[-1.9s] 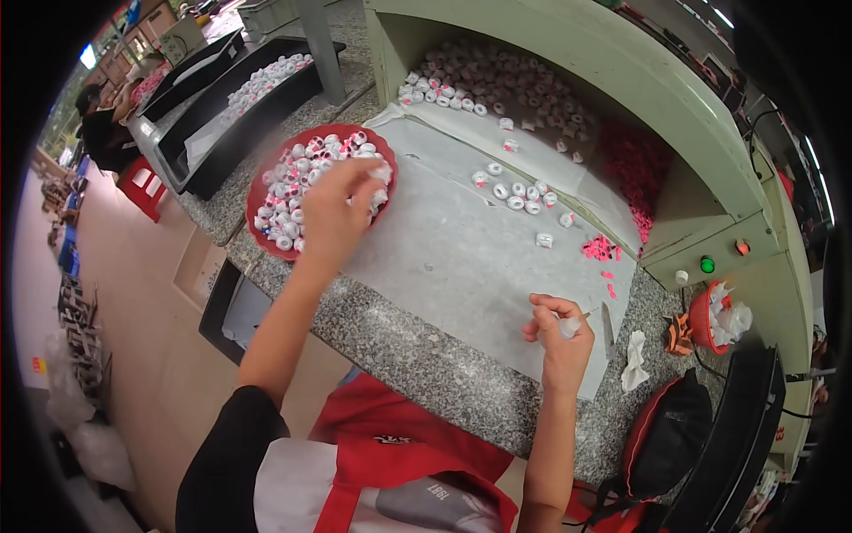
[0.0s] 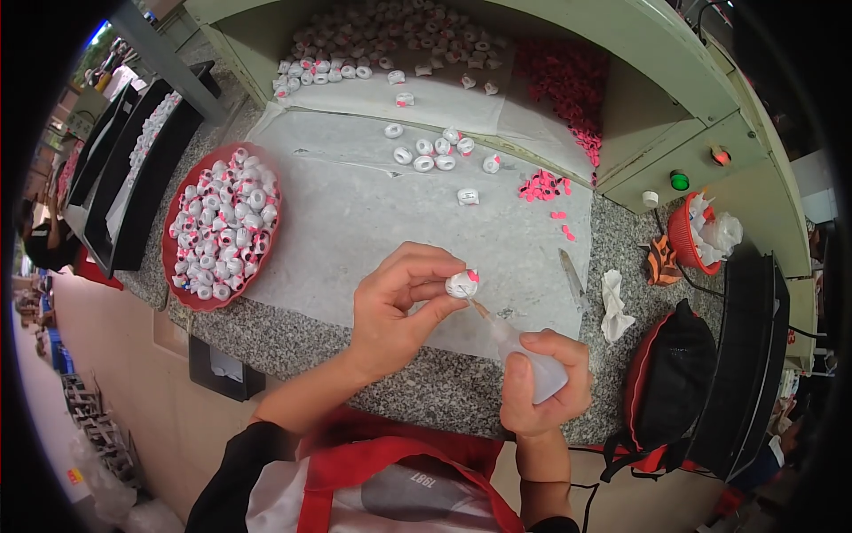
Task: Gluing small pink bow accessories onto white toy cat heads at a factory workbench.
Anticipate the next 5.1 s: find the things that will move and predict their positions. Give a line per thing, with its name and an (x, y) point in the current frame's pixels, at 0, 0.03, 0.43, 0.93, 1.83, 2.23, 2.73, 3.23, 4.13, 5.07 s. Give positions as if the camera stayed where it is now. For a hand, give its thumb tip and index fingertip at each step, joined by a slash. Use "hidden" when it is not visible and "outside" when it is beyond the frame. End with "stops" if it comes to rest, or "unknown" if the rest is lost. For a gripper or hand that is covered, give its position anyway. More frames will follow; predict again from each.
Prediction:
white toy cat head: (462, 284) (463, 284) (461, 282) (462, 283) (444, 251) (451, 254) (444, 247) (444, 240) (441, 244) (451, 256)
translucent glue bottle: (530, 364) (530, 365) (533, 364) (537, 364) (562, 324) (554, 325) stops
left hand: (455, 298)/(459, 267) (455, 298)/(459, 267) (455, 297)/(457, 263) (455, 300)/(454, 262) (442, 263)/(441, 234) (450, 263)/(449, 239) (437, 252)/(440, 229) (441, 246)/(443, 224) (436, 249)/(440, 227) (446, 265)/(445, 239)
right hand: (512, 352)/(537, 333) (511, 351)/(535, 334) (514, 353)/(533, 335) (516, 356)/(531, 339) (552, 331)/(574, 318) (443, 478)/(438, 468) (442, 420)/(444, 416) (431, 393)/(426, 388) (448, 415)/(446, 404) (575, 463)/(583, 437)

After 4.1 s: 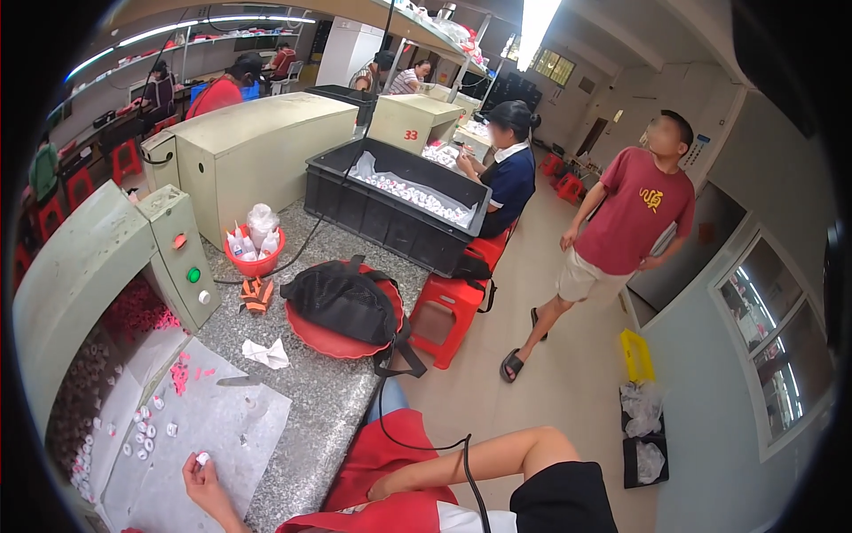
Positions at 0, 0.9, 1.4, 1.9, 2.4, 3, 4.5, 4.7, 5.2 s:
small orange and black item: hidden (322, 419) (289, 395) (273, 385) (272, 385) (200, 331) hidden hidden hidden
right hand: (351, 491)/(344, 491) (327, 428)/(315, 416) (275, 404)/(296, 391) (270, 391)/(281, 376) (267, 392)/(281, 377) (201, 349)/(223, 328) (347, 504)/(344, 491) (342, 502)/(322, 487) (328, 463)/(327, 462)

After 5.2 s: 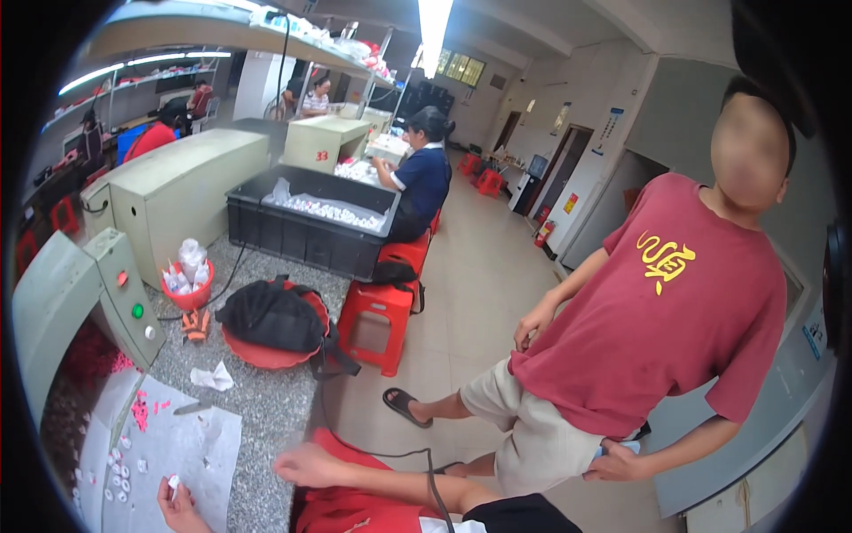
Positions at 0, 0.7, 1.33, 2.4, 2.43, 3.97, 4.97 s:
translucent glue bottle: (210, 434) (210, 434) (210, 434) (196, 424) (189, 422) (187, 471) (185, 460)
right hand: (283, 470)/(282, 470) (374, 468)/(377, 476) (376, 473)/(381, 467) (199, 436)/(190, 417) (192, 435)/(183, 418) (190, 476)/(172, 464) (189, 466)/(171, 454)

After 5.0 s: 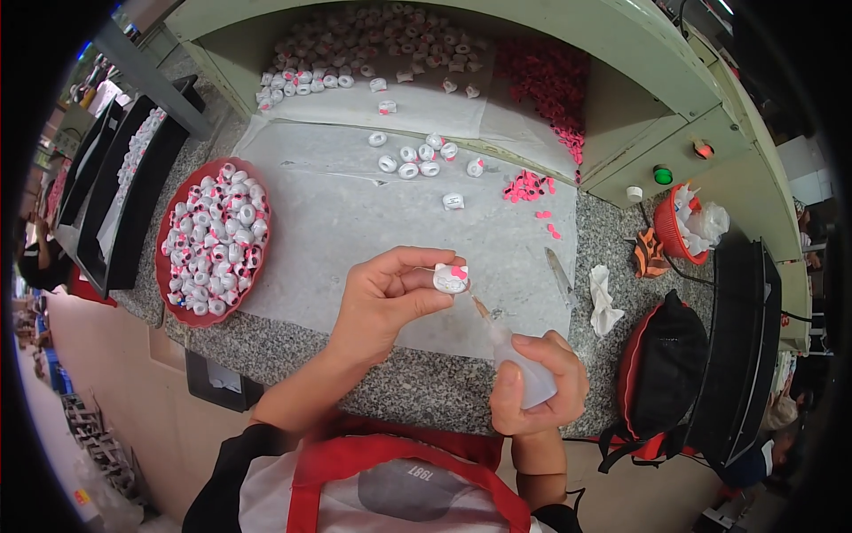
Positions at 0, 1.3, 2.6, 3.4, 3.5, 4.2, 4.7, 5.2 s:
white toy cat head: (450, 277) (453, 278) (465, 288) (460, 273) (459, 274) (468, 286) (471, 287) (472, 295)
translucent glue bottle: (522, 368) (520, 367) (568, 238) (538, 285) (545, 287) (526, 316) (524, 311) (519, 316)
small pink bow: (552, 231) (552, 231) hidden hidden hidden (476, 288) (478, 290) hidden
left hand: (445, 300)/(447, 256) (446, 301)/(450, 256) (461, 306)/(468, 272) (457, 289)/(460, 260) (456, 289)/(458, 260) (458, 304)/(470, 266) (462, 302)/(474, 275) (458, 300)/(462, 278)
right hand: (508, 360)/(525, 336) (505, 359)/(520, 335) (544, 241)/(557, 242) (514, 283)/(521, 282) (516, 283)/(522, 281) (482, 298)/(492, 288) (478, 302)/(483, 286) (471, 312)/(484, 285)

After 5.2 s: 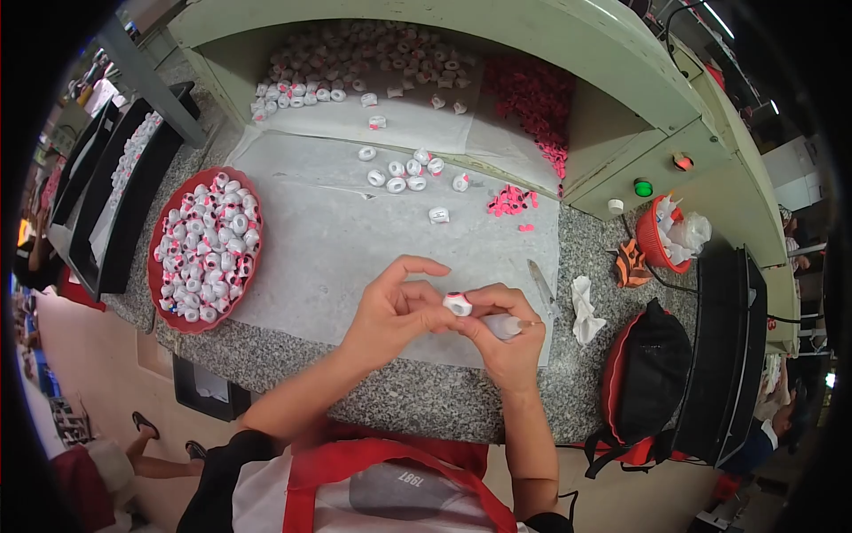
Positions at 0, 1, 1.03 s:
left hand: (443, 309)/(447, 289) (248, 227)/(246, 214) (236, 227)/(235, 213)
right hand: (456, 322)/(468, 296) (458, 296)/(468, 289) (463, 295)/(473, 288)

